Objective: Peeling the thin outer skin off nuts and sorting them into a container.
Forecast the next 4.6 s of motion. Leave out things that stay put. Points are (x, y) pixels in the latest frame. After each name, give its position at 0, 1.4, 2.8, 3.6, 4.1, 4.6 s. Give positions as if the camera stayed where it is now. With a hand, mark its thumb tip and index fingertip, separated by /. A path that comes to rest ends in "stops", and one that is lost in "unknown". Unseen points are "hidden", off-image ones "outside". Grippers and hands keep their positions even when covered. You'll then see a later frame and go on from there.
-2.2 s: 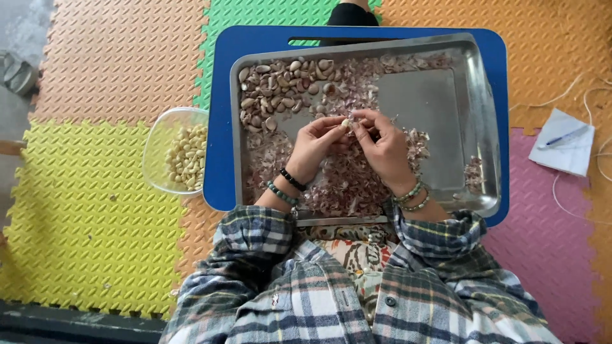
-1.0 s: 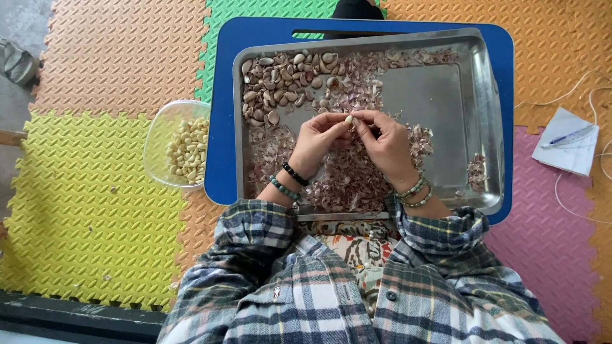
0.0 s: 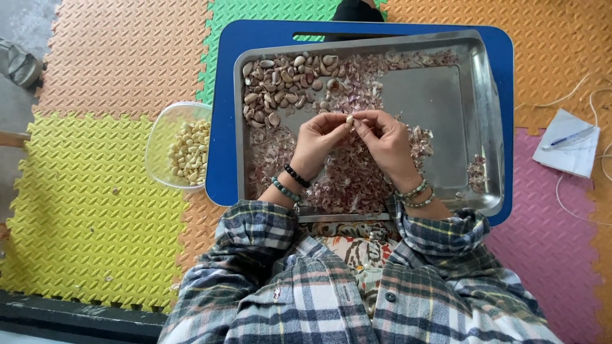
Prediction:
right hand: (355, 121)/(352, 117) (364, 116)/(359, 113) (369, 113)/(362, 111) (356, 123)/(353, 116) (359, 121)/(353, 114) (355, 123)/(351, 119)

